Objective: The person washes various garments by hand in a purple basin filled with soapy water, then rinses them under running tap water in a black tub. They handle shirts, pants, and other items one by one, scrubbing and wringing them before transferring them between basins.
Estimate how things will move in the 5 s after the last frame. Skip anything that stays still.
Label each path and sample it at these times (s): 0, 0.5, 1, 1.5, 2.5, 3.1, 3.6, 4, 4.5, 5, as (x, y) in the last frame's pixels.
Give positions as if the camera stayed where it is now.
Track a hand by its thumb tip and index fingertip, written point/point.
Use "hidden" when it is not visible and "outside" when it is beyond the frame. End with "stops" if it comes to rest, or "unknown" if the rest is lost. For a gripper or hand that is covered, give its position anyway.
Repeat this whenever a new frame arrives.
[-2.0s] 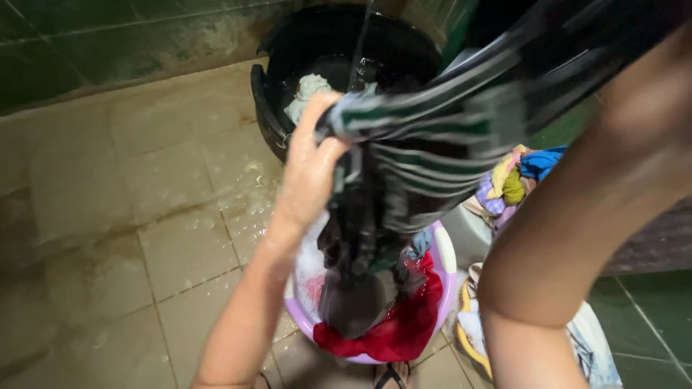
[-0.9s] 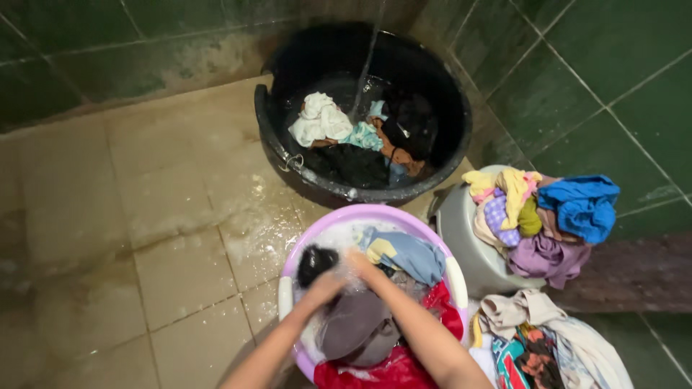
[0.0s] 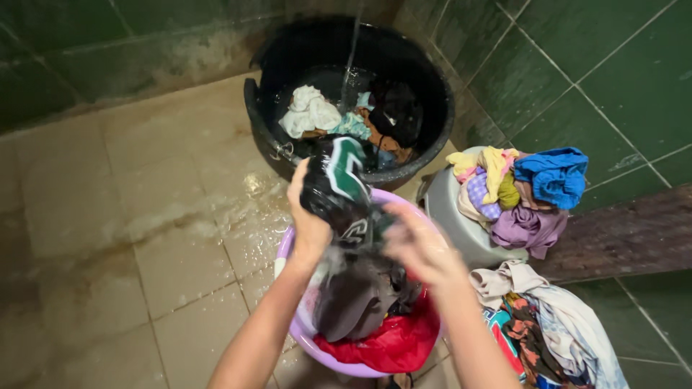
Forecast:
black jersey with green and white stripes: (338, 189) (324, 223) (313, 280) (371, 121) (347, 85) stops
blue-gray garment with yellow print: (394, 231) (394, 231) (394, 231) (394, 231) (389, 237) (370, 233) (453, 151) (361, 212) (345, 260) (349, 255)
left hand: (332, 184)/(322, 163) (319, 201)/(316, 190) (331, 240)/(332, 234) (285, 230)/(307, 210) (332, 264)/(330, 258) (328, 257)/(311, 217) (368, 220)/(365, 188) (301, 208)/(306, 177) (333, 266)/(334, 257) (328, 250)/(329, 244)
right hand: (400, 212)/(391, 208) (359, 197)/(343, 190) (286, 335)/(299, 320) (441, 88)/(426, 76) (352, 254)/(347, 243) (320, 223)/(318, 227) (499, 118)/(505, 117) (431, 178)/(443, 180) (347, 260)/(350, 239) (350, 262)/(355, 227)

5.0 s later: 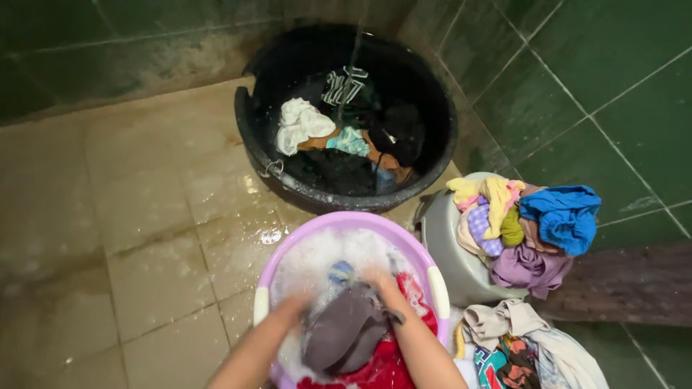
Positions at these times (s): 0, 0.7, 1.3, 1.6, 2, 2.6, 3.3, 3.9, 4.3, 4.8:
blue-gray garment with yellow print: (342, 273) (294, 229) (296, 221) (336, 250) (327, 236) (336, 217) (278, 140) stops
gray-brown padded bra: (346, 327) (346, 327) (346, 327) (346, 327) (346, 327) (346, 327) (335, 336) (382, 249) (348, 277) (346, 273)
left hand: (320, 267)/(321, 260) (254, 164)/(263, 154) (275, 209)/(271, 191) (334, 255)/(316, 216) (296, 213)/(303, 213) (291, 265)/(293, 243) (303, 258)/(309, 251) (328, 255)/(338, 253) (334, 261)/(326, 261) (334, 272)/(328, 270)
right hand: (342, 282)/(349, 244) (353, 214)/(346, 201) (352, 276)/(341, 232) (333, 238)/(323, 225) (342, 236)/(338, 225) (377, 184)/(361, 181) (340, 338)/(359, 318) (426, 246)/(413, 226) (364, 278)/(372, 262) (363, 287)/(365, 269)

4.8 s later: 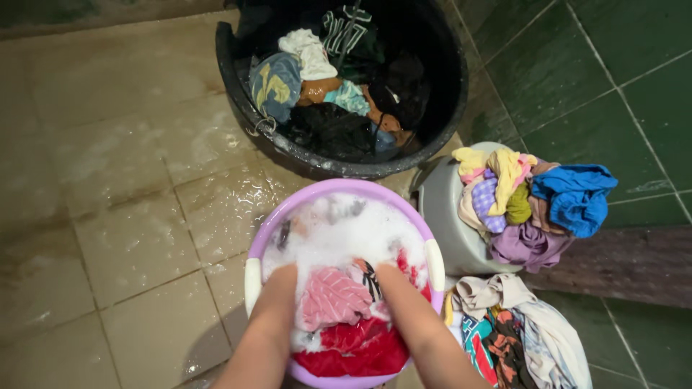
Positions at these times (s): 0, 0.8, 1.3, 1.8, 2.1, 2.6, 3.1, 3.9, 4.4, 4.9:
gray-brown padded bra: (343, 236) (344, 227) (346, 215) (336, 213) (330, 221) (333, 227) (346, 218) (330, 176) (443, 74) (372, 125)
black and orange patterned garment: (368, 279) (368, 279) (368, 279) (368, 279) (368, 279) (368, 279) (368, 279) (368, 279) (368, 279) (370, 293)
left hand: (322, 234)/(316, 232) (340, 187)/(322, 172) (332, 203)/(327, 199) (333, 209)/(315, 206) (329, 216)/(307, 212) (327, 198)/(331, 198) (342, 189)/(324, 170) (365, 182)/(346, 184) (302, 150)/(302, 139) (339, 245)/(330, 238)
right hand: (351, 251)/(353, 233) (350, 219)/(358, 191) (341, 218)/(352, 204) (365, 196)/(342, 196) (335, 204)/(326, 209) (358, 189)/(329, 192) (359, 209)/(351, 190) (386, 163)/(361, 163) (504, 84)/(477, 58) (347, 256)/(357, 231)

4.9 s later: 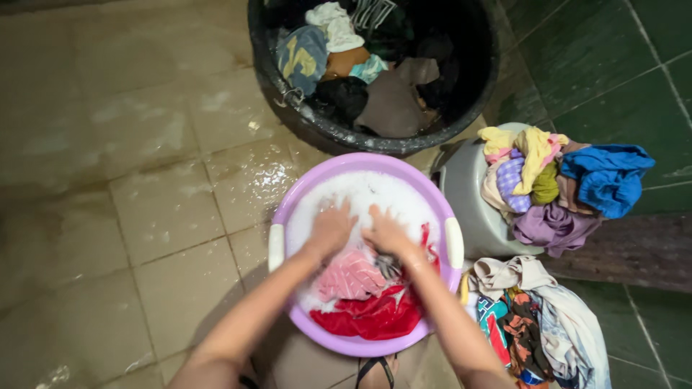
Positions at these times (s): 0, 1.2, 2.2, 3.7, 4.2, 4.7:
black and orange patterned garment: (387, 265) (447, 190) (372, 262) (382, 178) (393, 147) (338, 89)
pink striped garment: (350, 277) (350, 277) (350, 277) (350, 277) (350, 277) (338, 261)
left hand: (355, 222)/(346, 214) (385, 189)/(398, 195) (364, 215)/(350, 203) (367, 147)/(377, 149) (364, 146)/(368, 118) (375, 123)/(364, 90)
right hand: (363, 233)/(374, 209) (606, 131)/(564, 159) (359, 221)/(365, 205) (397, 177)/(404, 176) (467, 177)/(455, 169) (346, 274)/(360, 256)

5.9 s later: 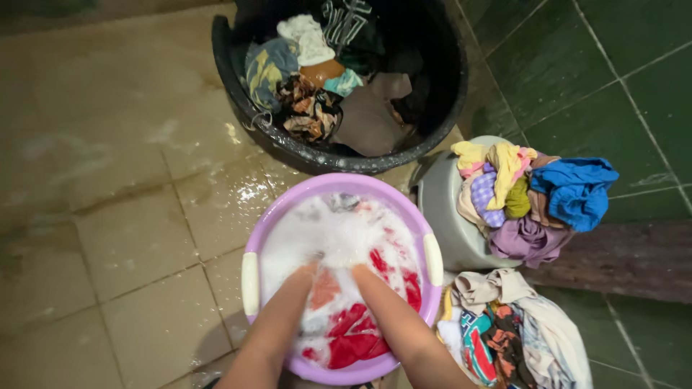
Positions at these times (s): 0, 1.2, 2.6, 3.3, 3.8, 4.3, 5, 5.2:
pink striped garment: hidden (334, 236) (395, 218) (352, 235) (346, 217) (329, 101) stops
red garment: (359, 333) (359, 333) (359, 333) (359, 333) (359, 333) (359, 333) (359, 333) (362, 273)
left hand: (333, 240)/(330, 238) (316, 237)/(319, 213) (339, 197)/(343, 180) (352, 217)/(366, 212) (329, 203)/(344, 183) (335, 255)/(327, 236) (332, 245)/(310, 222) (341, 252)/(317, 195)
right hand: (333, 237)/(335, 223) (358, 221)/(356, 216) (444, 206)/(430, 193) (357, 228)/(355, 224) (378, 173)/(372, 176) (350, 210)/(343, 201) (340, 208)/(345, 209) (395, 180)/(395, 183)

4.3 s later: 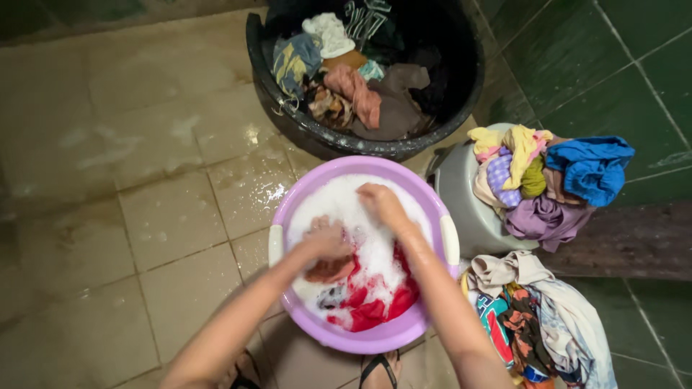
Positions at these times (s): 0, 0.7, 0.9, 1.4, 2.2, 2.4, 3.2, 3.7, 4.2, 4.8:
dark gray garment with white drawstring: hidden hidden (383, 182) (398, 203) (366, 188) (359, 203) (362, 190) (326, 45) (299, 71) (299, 71)
red garment: (376, 303) (376, 303) (375, 244) (385, 236) (373, 266) (373, 266) (373, 266) (373, 266) (374, 254) (465, 203)
left hand: (349, 242)/(342, 224) (346, 234)/(327, 212) (356, 238)/(334, 184) (344, 183)/(357, 193) (354, 211)/(341, 197) (352, 203)/(337, 190) (370, 165)/(364, 169) (298, 74)/(291, 64) (364, 216)/(356, 181) (392, 157)/(384, 133)
right hand: (366, 198)/(359, 189) (356, 196)/(361, 198) (411, 163)/(411, 167) (426, 197)/(430, 198) (355, 234)/(363, 224) (365, 213)/(370, 207) (380, 165)/(372, 168) (364, 217)/(367, 205) (360, 223)/(366, 214) (567, 204)/(539, 163)

